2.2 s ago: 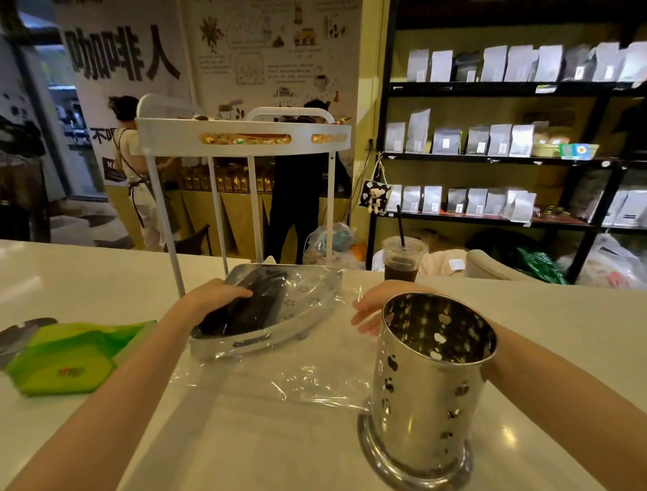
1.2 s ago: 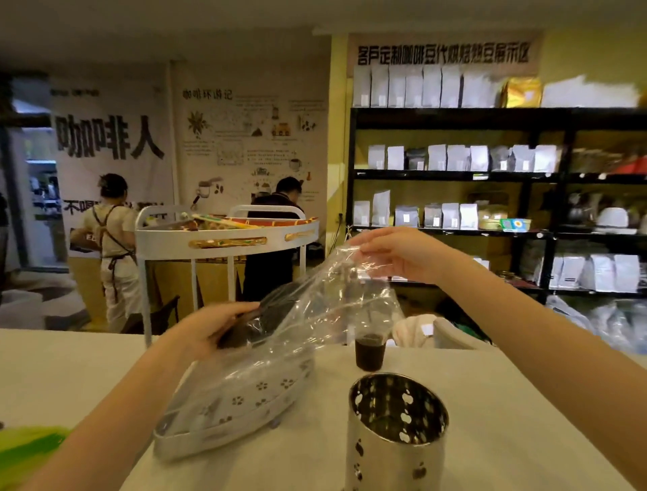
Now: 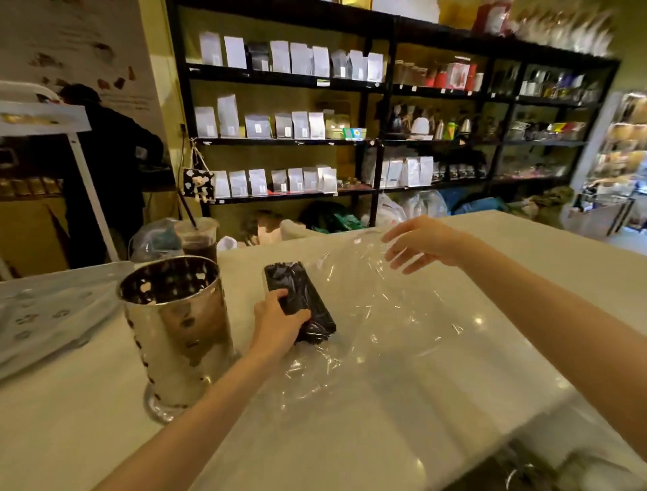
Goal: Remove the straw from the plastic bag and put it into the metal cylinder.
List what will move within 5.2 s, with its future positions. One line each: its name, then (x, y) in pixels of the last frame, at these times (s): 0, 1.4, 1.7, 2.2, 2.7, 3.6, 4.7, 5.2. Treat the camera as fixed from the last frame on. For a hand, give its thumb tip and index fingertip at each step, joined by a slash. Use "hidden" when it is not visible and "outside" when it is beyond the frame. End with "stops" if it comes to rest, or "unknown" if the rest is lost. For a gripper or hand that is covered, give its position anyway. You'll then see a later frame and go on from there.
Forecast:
clear plastic bag: (359, 309) (344, 341) (347, 351) (335, 355) (350, 370) (360, 347) (358, 383) (346, 376)
bundle of black straws: (299, 300) (297, 326) (297, 326) (297, 326) (297, 326) (297, 326) (303, 324) (304, 331)
left hand: (310, 310)/(287, 288) (272, 383)/(289, 355) (273, 394)/(294, 374) (288, 400)/(310, 381) (333, 411)/(348, 388) (411, 361)/(423, 341) (307, 358)/(299, 326) (286, 339)/(288, 333)
right hand: (397, 250)/(386, 245) (291, 408)/(279, 379) (300, 414)/(289, 397) (329, 373)/(321, 368) (345, 485)/(335, 475) (415, 404)/(407, 408) (408, 351)/(408, 333) (395, 319)/(407, 319)

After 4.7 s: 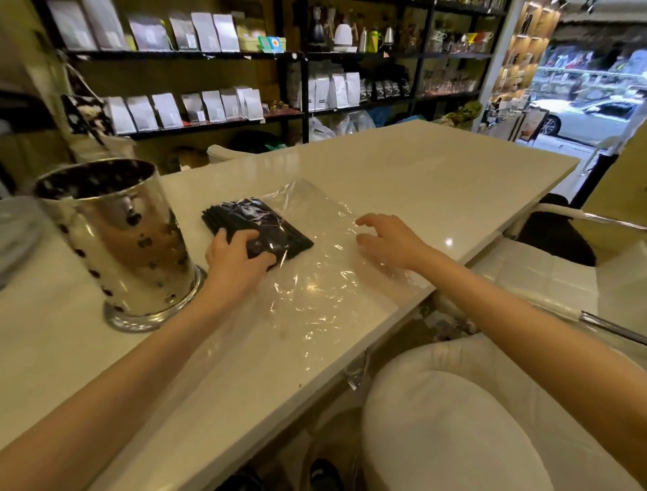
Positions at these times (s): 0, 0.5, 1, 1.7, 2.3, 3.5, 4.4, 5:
clear plastic bag: (318, 268) (305, 264) (310, 256) (289, 117) outside (91, 28) outside outside
bundle of black straws: (258, 231) (260, 236) (262, 236) (259, 183) (62, 43) (10, 11) outside (55, 115)
left hand: (269, 251)/(255, 227) (246, 235)/(245, 236) (246, 236)/(248, 235) (231, 162)/(270, 186) outside/(80, 5) (45, 35)/(27, 16) (24, 28)/outside (32, 25)/outside
right hand: (358, 235)/(356, 222) (343, 215)/(354, 211) (333, 212)/(340, 208) outside/(243, 14) outside outside (102, 72)/(87, 42) (93, 49)/(73, 24)

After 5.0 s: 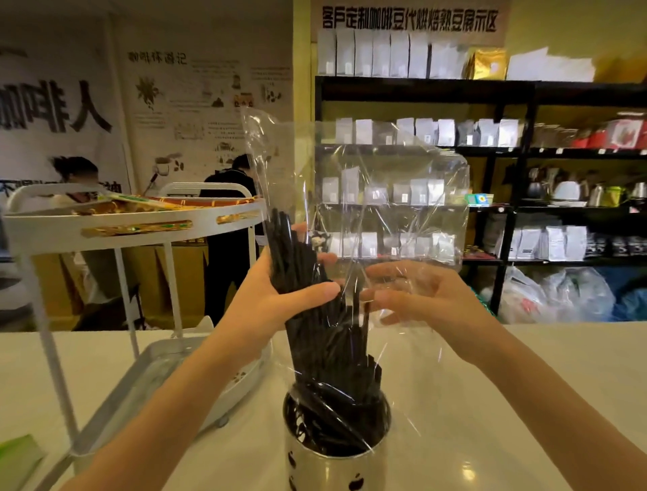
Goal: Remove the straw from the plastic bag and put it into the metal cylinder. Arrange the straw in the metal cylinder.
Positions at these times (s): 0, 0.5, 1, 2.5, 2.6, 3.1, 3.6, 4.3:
clear plastic bag: (359, 258) (378, 224) (392, 188) (543, 485) outside outside outside outside
bundle of black straws: (323, 339) (337, 397) (337, 397) (337, 397) (337, 397) (337, 397) (337, 397) (330, 397)
left hand: (346, 295)/(317, 224) (328, 233)/(317, 179) (338, 266)/(336, 217) (482, 488)/(482, 463) outside/(481, 489) outside outside/(551, 455) (345, 412)/(352, 370)
right hand: (376, 300)/(364, 271) (394, 281)/(379, 257) (409, 234)/(398, 220) (602, 408)/(609, 418) (600, 428)/(602, 435) (585, 457)/(568, 445) (424, 379)/(410, 351) (324, 407)/(312, 373)

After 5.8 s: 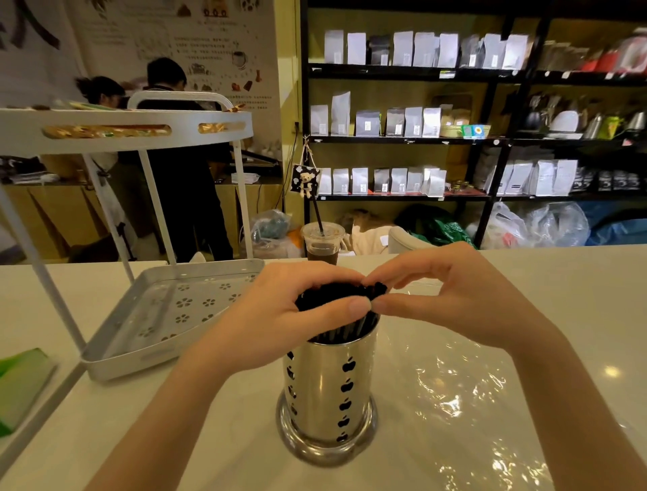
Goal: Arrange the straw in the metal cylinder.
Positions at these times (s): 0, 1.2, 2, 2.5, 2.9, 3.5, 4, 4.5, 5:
single black straw: hidden (332, 198) (318, 281) hidden hidden hidden hidden hidden hidden
single black straw: hidden hidden hidden (378, 301) (435, 201) (302, 208) (267, 233) hidden hidden
single black straw: hidden hidden hidden hidden hidden hidden hidden (373, 303) (375, 264)
left hand: (372, 296)/(391, 280) (243, 208)/(256, 183) (319, 265)/(341, 255) (338, 248)/(362, 270) (321, 240)/(356, 246) (212, 184)/(231, 168) (241, 186)/(247, 152) (337, 275)/(365, 288) (337, 242)/(363, 256)
right hand: (368, 302)/(355, 284) (423, 191)/(420, 190) (374, 315)/(354, 289) (376, 284)/(357, 266) (510, 71)/(490, 81) (393, 231)/(377, 231) (377, 259)/(358, 269) (371, 309)/(356, 293) (368, 236)/(356, 232)

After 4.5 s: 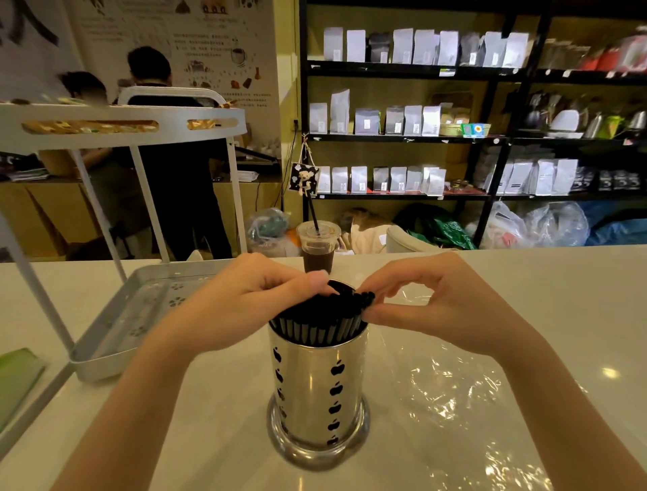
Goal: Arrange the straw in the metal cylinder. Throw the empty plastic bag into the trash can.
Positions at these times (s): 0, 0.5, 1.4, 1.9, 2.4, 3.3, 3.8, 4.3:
clear plastic bag: (460, 390) (460, 390) (460, 390) (460, 390) (460, 390) (517, 416) (608, 483) outside
single black straw: (364, 304) (365, 264) (243, 230) hidden hidden hidden hidden hidden
left hand: (325, 275)/(356, 289) (326, 241)/(354, 256) (204, 172)/(195, 144) (328, 279)/(341, 287) (596, 432)/(607, 401) (432, 359)/(407, 316) (445, 327)/(442, 311) (491, 278)/(485, 265)
right hand: (361, 310)/(346, 293) (358, 235)/(346, 231) (336, 280)/(319, 285) (380, 266)/(357, 279) (527, 310)/(516, 301) (559, 371)/(576, 358) outside outside

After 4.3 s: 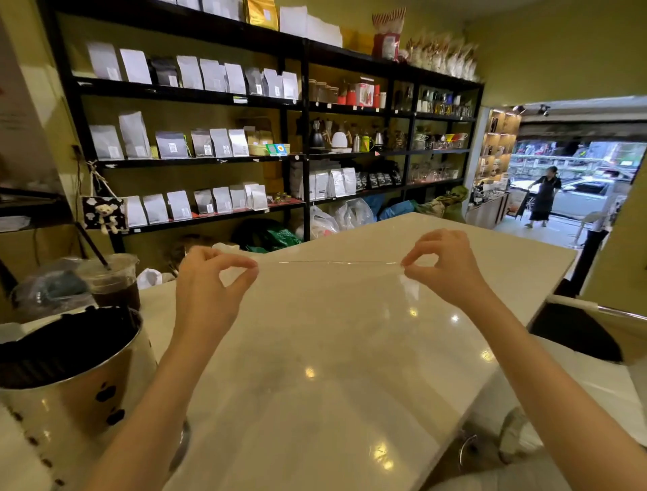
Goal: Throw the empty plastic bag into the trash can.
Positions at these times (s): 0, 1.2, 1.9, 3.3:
clear plastic bag: (334, 349) (375, 323) (373, 460) outside
left hand: (252, 262)/(250, 253) (315, 285)/(280, 238) (297, 392)/(288, 335) outside
right hand: (401, 269)/(402, 264) (426, 298)/(408, 279) (427, 379)/(413, 328) outside

